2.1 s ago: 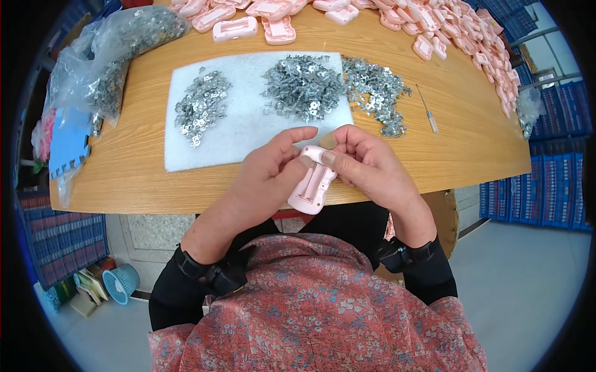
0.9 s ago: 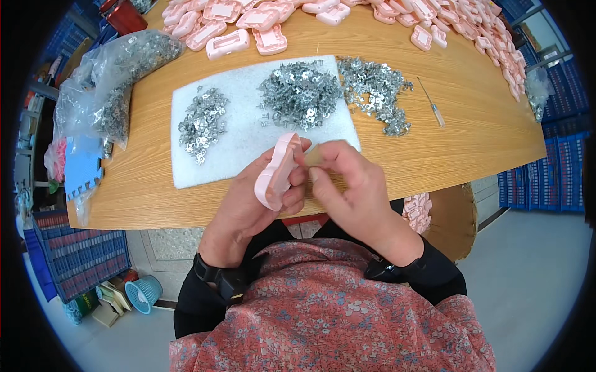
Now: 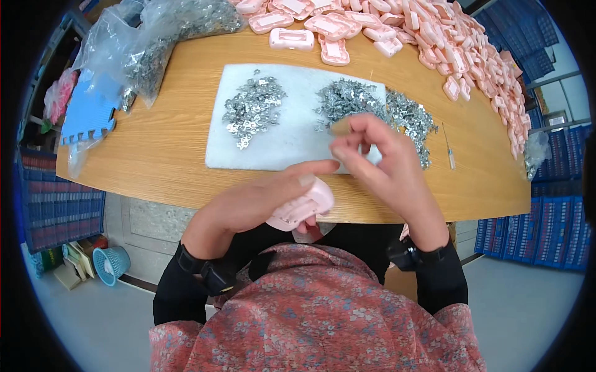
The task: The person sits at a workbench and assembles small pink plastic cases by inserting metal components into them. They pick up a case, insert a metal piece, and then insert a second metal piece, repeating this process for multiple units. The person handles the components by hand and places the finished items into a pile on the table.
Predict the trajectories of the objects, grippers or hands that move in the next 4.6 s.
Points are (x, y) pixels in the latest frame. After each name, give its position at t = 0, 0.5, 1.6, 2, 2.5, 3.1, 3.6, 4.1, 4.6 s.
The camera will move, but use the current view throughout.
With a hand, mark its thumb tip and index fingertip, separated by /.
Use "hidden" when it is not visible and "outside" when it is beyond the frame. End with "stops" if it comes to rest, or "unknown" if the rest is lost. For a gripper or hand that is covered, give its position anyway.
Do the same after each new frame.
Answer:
pink plastic case: (302, 204) (282, 193) (278, 159) (287, 159) (299, 172) (301, 173) (306, 173) (315, 181) (321, 178)
left hand: (313, 177)/(333, 173) (297, 186)/(316, 175) (302, 156)/(301, 132) (311, 154)/(311, 129) (278, 132)/(321, 144) (283, 134)/(321, 150) (287, 132)/(327, 143) (300, 138)/(332, 146) (321, 169)/(325, 144)
right hand: (335, 158)/(335, 142) (291, 125)/(288, 115) (318, 157)/(318, 143) (325, 157)/(324, 136) (317, 154)/(318, 131) (322, 157)/(321, 146) (331, 169)/(326, 146) (331, 152)/(330, 136) (335, 153)/(331, 138)

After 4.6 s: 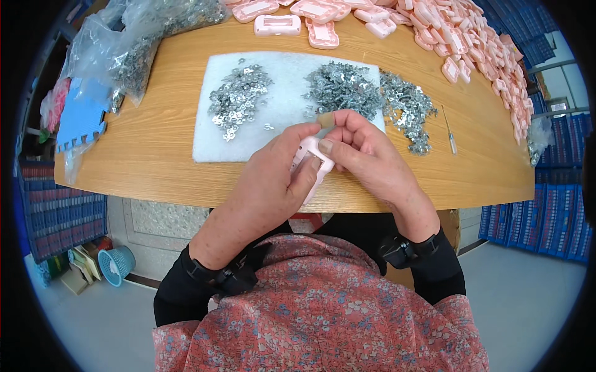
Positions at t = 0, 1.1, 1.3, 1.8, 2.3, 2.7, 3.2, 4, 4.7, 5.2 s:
pink plastic case: (310, 167) (277, 178) (268, 189) (226, 180) (251, 165) (265, 137) (282, 137) (300, 161) (317, 175) (286, 174)
small metal contact plate: hidden hidden hidden hidden hidden (299, 113) (310, 135) (298, 133) hidden hidden
left hand: (309, 158)/(313, 131) (281, 154)/(307, 161) (274, 166)/(298, 167) (205, 155)/(235, 136) (251, 147)/(268, 122) (289, 131)/(285, 104) (307, 138)/(304, 106) (284, 120)/(317, 130) (309, 151)/(318, 133) (295, 149)/(321, 151)
right hand: (322, 140)/(320, 124) (303, 158)/(304, 149) (300, 162)/(298, 152) (317, 114)/(308, 103) (314, 114)/(301, 103) (311, 114)/(308, 98) (321, 135)/(315, 117) (316, 143)/(310, 130) (329, 145)/(330, 124) (333, 154)/(329, 135)

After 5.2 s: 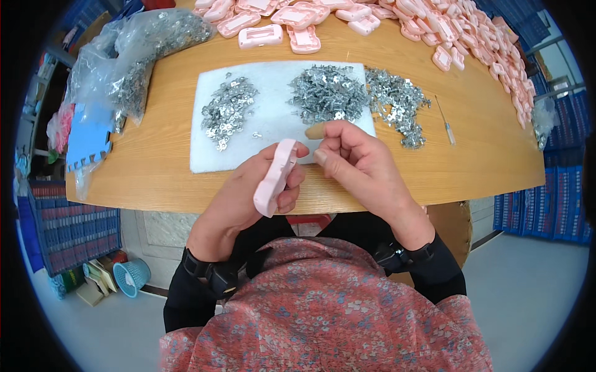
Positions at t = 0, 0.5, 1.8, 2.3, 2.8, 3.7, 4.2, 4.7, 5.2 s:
pink plastic case: (303, 38) (303, 38) (291, 23) (358, 173) (349, 155) (344, 163) (368, 148) (356, 136) (354, 139)
small metal contact plate: hidden hidden hidden hidden hidden (424, 103) (393, 135) (384, 140) (382, 138)
left hand: (281, 153)/(308, 153) (281, 157)/(311, 157) (288, 7)/(295, 14) (344, 155)/(353, 149) (337, 131)/(350, 123) (339, 140)/(358, 137) (389, 130)/(386, 122) (382, 135)/(374, 110) (381, 136)/(372, 114)
right hand: (318, 154)/(314, 137) (314, 162)/(309, 152) (440, 180)/(444, 170) (342, 202)/(355, 157) (432, 129)/(436, 117) (427, 105)/(431, 97) (400, 141)/(404, 125) (396, 140)/(398, 124) (391, 137)/(394, 128)

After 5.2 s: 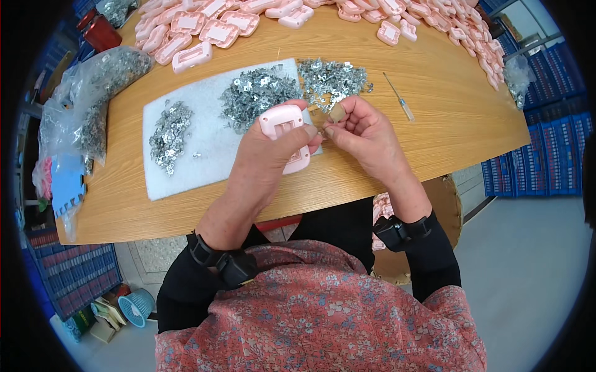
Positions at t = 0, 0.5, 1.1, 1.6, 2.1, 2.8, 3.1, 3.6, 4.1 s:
pink plastic case: (286, 139) (273, 141) (291, 153) (290, 155) (286, 173) (290, 174) (296, 180) (304, 188) (259, 167)
small metal contact plate: (321, 131) (333, 141) (326, 148) (321, 155) (291, 153) (295, 157) (296, 162) hidden hidden
left hand: (312, 130)/(305, 109) (299, 131)/(292, 108) (315, 145)/(311, 123) (315, 158)/(316, 130) (271, 133)/(310, 141) (273, 135)/(302, 135) (278, 140)/(305, 138) (292, 175)/(300, 149) (261, 141)/(283, 137)
right hand: (328, 128)/(330, 118) (354, 138)/(356, 128) (327, 163)/(326, 149) (331, 154)/(328, 135) (306, 153)/(306, 136) (307, 158)/(312, 140) (303, 161)/(302, 153) (304, 163)/(306, 147) (304, 162)/(302, 144)

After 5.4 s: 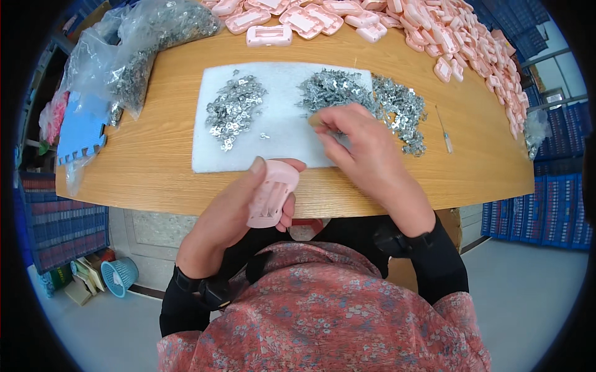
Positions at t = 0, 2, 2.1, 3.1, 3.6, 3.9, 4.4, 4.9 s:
pink plastic case: (271, 193) (266, 136) (266, 136) (295, 172) (302, 174) (310, 180) (317, 188) (284, 175)
small metal contact plate: hidden (295, 136) (295, 136) (301, 148) (305, 156) (312, 163) hidden hidden
left hand: (261, 154)/(302, 167) (288, 138)/(283, 105) (288, 138)/(283, 106) (278, 130)/(321, 156) (284, 133)/(321, 142) (296, 139)/(324, 139) (311, 169)/(316, 148) (286, 148)/(317, 152)
right hand: (327, 139)/(322, 124) (308, 130)/(310, 121) (309, 129)/(312, 120) (315, 151)/(314, 138) (327, 148)/(332, 130) (323, 151)/(317, 136) (328, 156)/(325, 135) (318, 162)/(320, 144)

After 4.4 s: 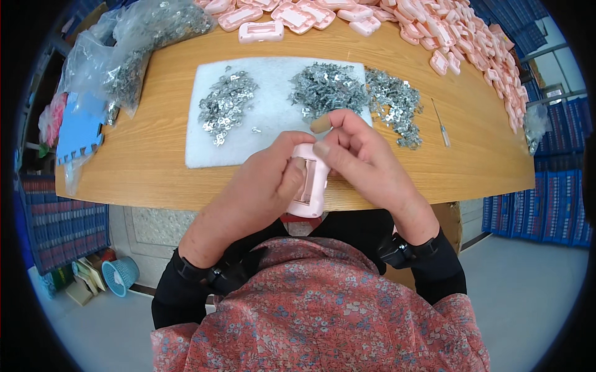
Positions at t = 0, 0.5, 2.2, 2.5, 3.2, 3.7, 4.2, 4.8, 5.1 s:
pink plastic case: (308, 180) (274, 168) (250, 165) (265, 166) (271, 165) (292, 177) (254, 171) (257, 177) (279, 188)
small metal contact plate: hidden hidden (278, 123) (271, 140) (281, 146) hidden hidden hidden hidden
left hand: (302, 162)/(306, 141) (275, 141)/(307, 144) (228, 138)/(253, 128) (243, 126)/(272, 123) (250, 127)/(279, 124) (285, 161)/(293, 138) (261, 141)/(284, 145) (263, 146)/(297, 148) (270, 149)/(316, 161)
right hand: (318, 148)/(316, 128) (308, 154)/(310, 136) (285, 127)/(285, 116) (284, 141)/(280, 129) (295, 146)/(296, 131) (301, 145)/(299, 131) (298, 153)/(293, 129) (297, 153)/(290, 144) (311, 168)/(296, 156)

